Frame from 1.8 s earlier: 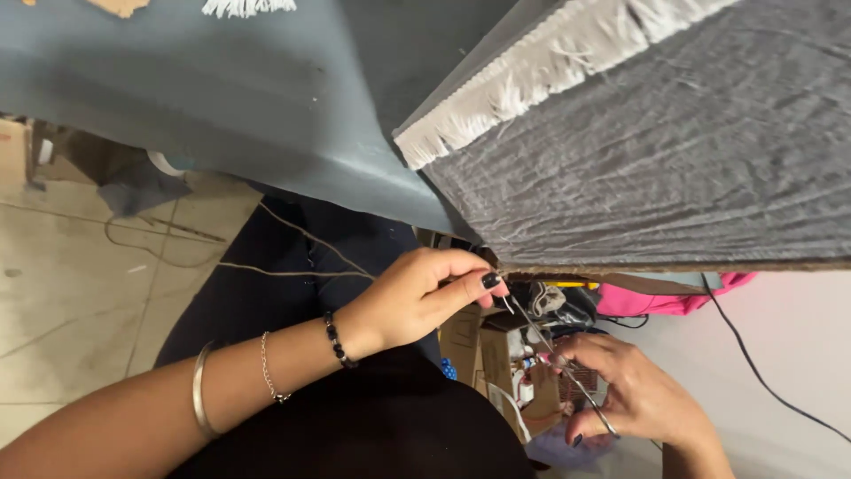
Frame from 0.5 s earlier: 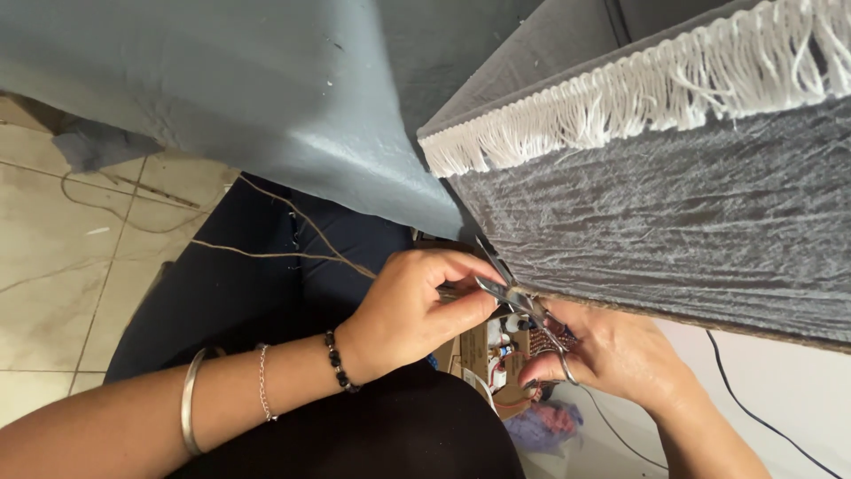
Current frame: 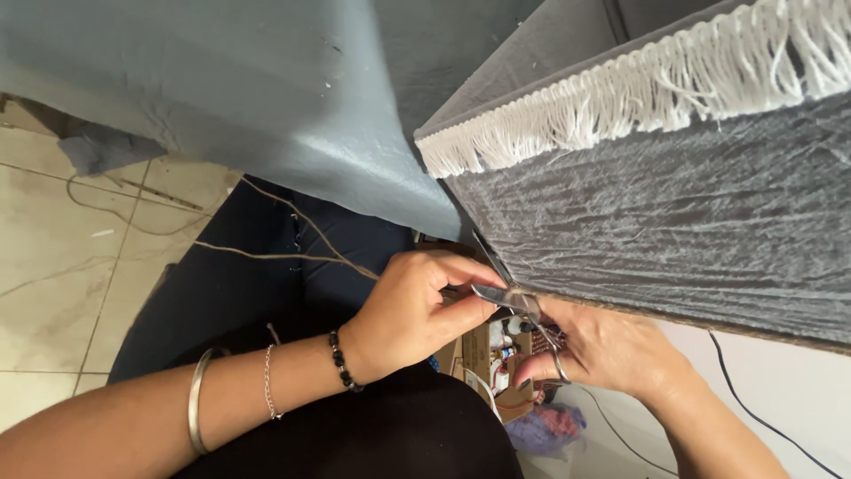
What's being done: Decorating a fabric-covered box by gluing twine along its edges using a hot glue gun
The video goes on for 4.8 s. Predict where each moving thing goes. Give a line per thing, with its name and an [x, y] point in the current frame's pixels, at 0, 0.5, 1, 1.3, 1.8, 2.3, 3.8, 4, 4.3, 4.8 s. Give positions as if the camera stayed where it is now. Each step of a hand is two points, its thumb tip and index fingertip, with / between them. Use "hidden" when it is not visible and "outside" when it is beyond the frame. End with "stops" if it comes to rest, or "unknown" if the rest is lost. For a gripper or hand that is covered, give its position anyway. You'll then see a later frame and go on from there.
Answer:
metal scissors: [527, 309] [524, 305] [532, 350] [679, 319] hidden hidden hidden hidden hidden hidden
length of jute twine: [340, 259] [338, 260] [310, 270] [329, 290] [363, 280] [369, 268] [360, 279] [357, 274] [357, 264] [348, 257]
left hand: [492, 302]/[505, 292] [495, 300]/[504, 285] [439, 322]/[439, 328] [475, 339]/[473, 323] [531, 305]/[513, 301] [521, 288]/[521, 295] [509, 303]/[511, 306] [505, 290]/[506, 289] stops
right hand: [519, 380]/[507, 298] [519, 367]/[506, 297] [562, 417]/[560, 353] [669, 328]/[687, 327] [566, 311]/[586, 301] [522, 296]/[536, 294] [498, 293]/[495, 281] [492, 285]/[493, 279] [505, 292]/[503, 292] [490, 292]/[487, 296]

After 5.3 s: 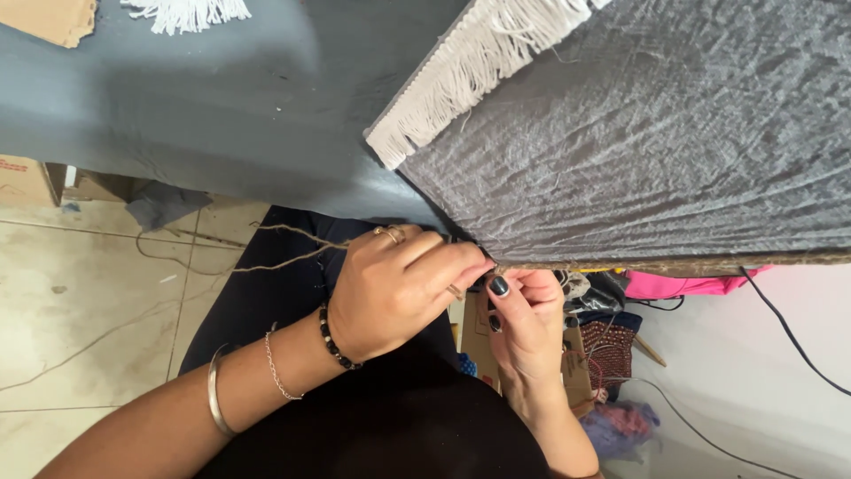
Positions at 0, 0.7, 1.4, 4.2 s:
gray fabric-covered box with white fringe: [625, 133] [625, 133] outside outside
left hand: [480, 262]/[477, 259] [486, 265]/[478, 257] [628, 133]/[594, 86] [570, 189]/[580, 182]
right hand: [499, 280]/[499, 280] [503, 267]/[513, 271] outside/[827, 171] unknown

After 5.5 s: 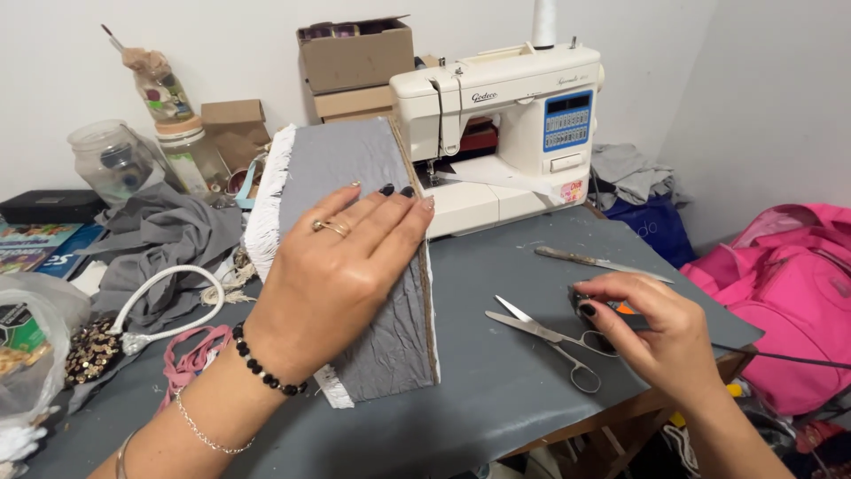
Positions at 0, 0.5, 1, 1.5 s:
black and orange hot glue gun: [609, 311] [605, 317] [602, 278] [638, 312]
left hand: [398, 227]/[428, 208] [366, 244]/[348, 213] outside/[488, 450] [372, 298]/[326, 226]
right hand: [592, 308]/[583, 293] [640, 338]/[618, 297] [638, 301]/[620, 257] [640, 344]/[645, 296]

